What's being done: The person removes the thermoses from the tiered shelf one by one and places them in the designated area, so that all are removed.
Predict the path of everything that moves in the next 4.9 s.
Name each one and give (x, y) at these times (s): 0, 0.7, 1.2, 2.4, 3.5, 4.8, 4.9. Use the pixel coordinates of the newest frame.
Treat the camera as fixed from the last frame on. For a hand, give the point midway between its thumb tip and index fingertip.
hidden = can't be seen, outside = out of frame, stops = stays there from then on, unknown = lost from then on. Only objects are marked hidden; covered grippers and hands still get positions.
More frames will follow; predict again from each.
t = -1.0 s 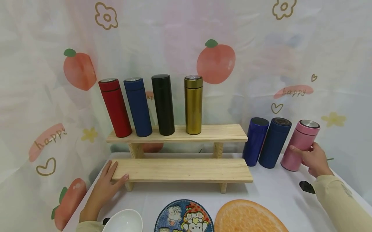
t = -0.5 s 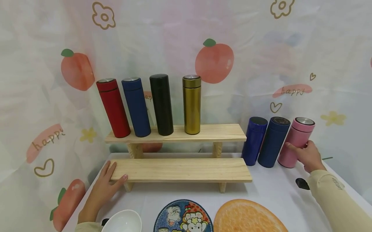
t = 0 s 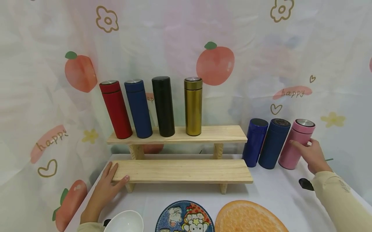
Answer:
gold thermos: (194, 106) (194, 106) (194, 106) (194, 106) (194, 107) (201, 108) (202, 108)
right hand: (308, 139) (307, 110) (275, 100) (225, 104) (203, 111) (206, 116) (207, 116)

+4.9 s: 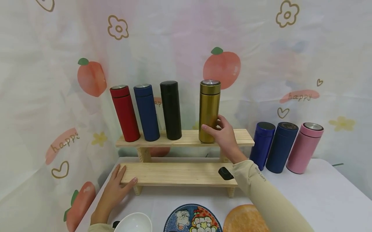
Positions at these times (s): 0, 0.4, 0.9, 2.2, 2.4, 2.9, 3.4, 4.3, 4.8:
gold thermos: (209, 111) (218, 113) (238, 116) (276, 141) (277, 145) (277, 154) (274, 159) (271, 162) (271, 163)
right hand: (214, 119) (223, 121) (241, 125) (278, 147) (279, 151) (279, 159) (277, 164) (274, 168) (272, 169)

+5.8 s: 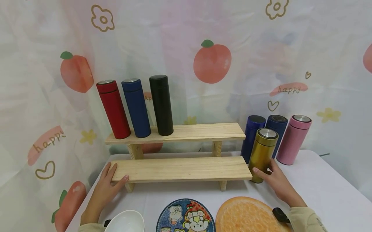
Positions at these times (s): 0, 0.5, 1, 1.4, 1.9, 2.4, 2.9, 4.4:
right hand: (264, 161) (273, 152) (288, 139) (288, 138) (281, 140) (270, 143) (255, 147) (218, 126)

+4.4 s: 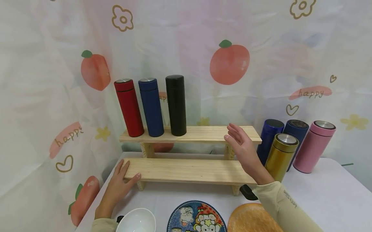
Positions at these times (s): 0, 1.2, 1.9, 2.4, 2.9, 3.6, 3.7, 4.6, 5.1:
black thermos: (177, 105) (177, 105) (177, 105) (177, 106) (176, 105) (177, 105) (178, 106) (190, 107) (202, 116)
right hand: (233, 129) (211, 106) (195, 103) (186, 106) (184, 106) (185, 109) (185, 109) (195, 114) (206, 122)

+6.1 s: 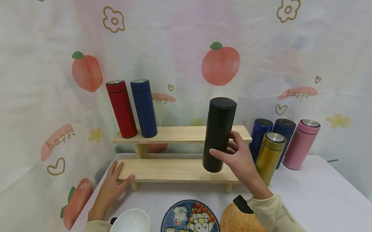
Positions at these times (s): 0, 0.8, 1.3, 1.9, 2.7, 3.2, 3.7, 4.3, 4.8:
black thermos: (219, 135) (241, 147) (257, 151) (278, 148) (310, 143) (316, 145) (308, 152) (295, 160) (293, 160)
right hand: (223, 140) (246, 150) (263, 155) (278, 151) (309, 145) (315, 146) (312, 152) (301, 159) (298, 162)

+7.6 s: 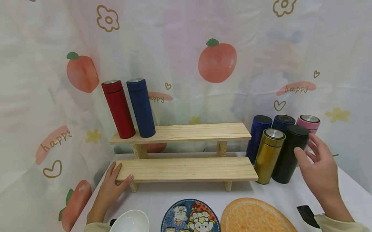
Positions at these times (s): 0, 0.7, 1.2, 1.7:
right hand: (309, 140) (294, 136) (267, 129) (243, 129)

